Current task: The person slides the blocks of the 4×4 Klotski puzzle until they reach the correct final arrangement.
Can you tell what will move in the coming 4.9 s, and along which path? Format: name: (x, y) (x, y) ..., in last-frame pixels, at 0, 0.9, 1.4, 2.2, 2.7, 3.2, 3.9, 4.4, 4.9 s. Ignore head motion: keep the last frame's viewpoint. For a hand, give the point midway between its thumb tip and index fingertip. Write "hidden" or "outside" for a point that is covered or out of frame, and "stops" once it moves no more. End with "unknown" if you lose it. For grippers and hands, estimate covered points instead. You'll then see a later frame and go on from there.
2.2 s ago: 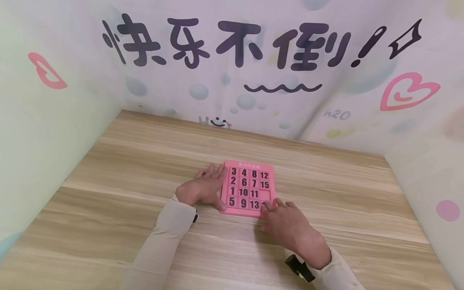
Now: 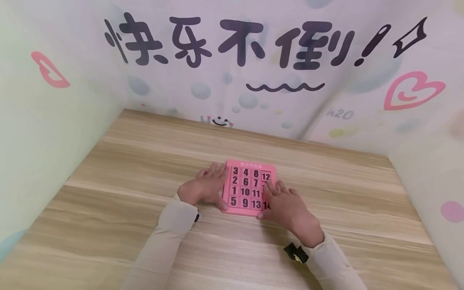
right hand: (260, 199) (262, 211) (263, 210) (260, 180) (260, 182) (260, 184) (259, 190) (249, 183) (249, 183)

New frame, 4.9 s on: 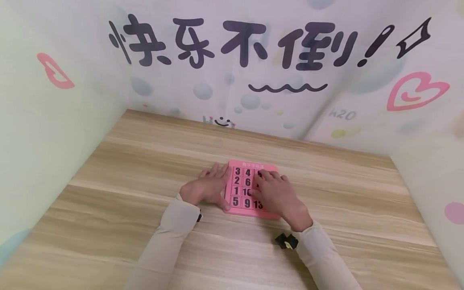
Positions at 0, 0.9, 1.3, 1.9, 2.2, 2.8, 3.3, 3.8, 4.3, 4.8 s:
pink number 4 tile: (248, 172) (248, 172) (248, 172) (248, 172) (249, 172) (251, 173) (254, 173) (257, 173) stops

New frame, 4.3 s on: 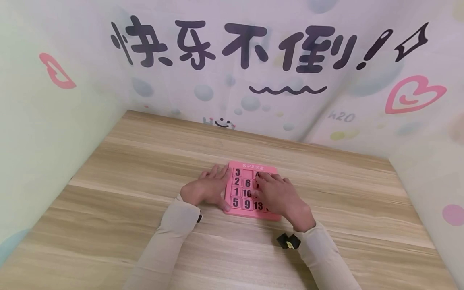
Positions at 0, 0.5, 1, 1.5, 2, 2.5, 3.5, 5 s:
right hand: (252, 184) (252, 184) (238, 184) (230, 183) unknown

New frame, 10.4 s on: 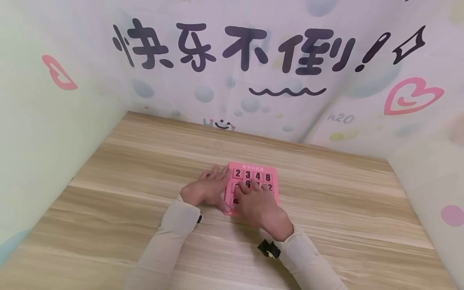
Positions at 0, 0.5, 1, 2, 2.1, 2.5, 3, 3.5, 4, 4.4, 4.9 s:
pink number 5 tile: (236, 203) (236, 203) (236, 203) (236, 203) (236, 203) (236, 202) (236, 201) (236, 196) (236, 193) stops

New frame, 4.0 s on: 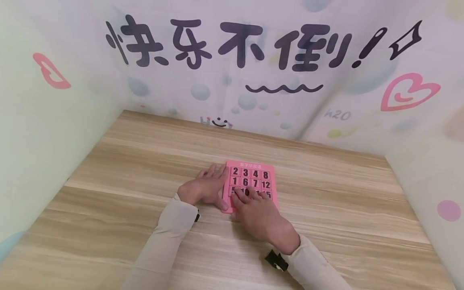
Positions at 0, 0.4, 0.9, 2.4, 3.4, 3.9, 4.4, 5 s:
pink number 9 tile: hidden hidden hidden (243, 203) (234, 201) stops

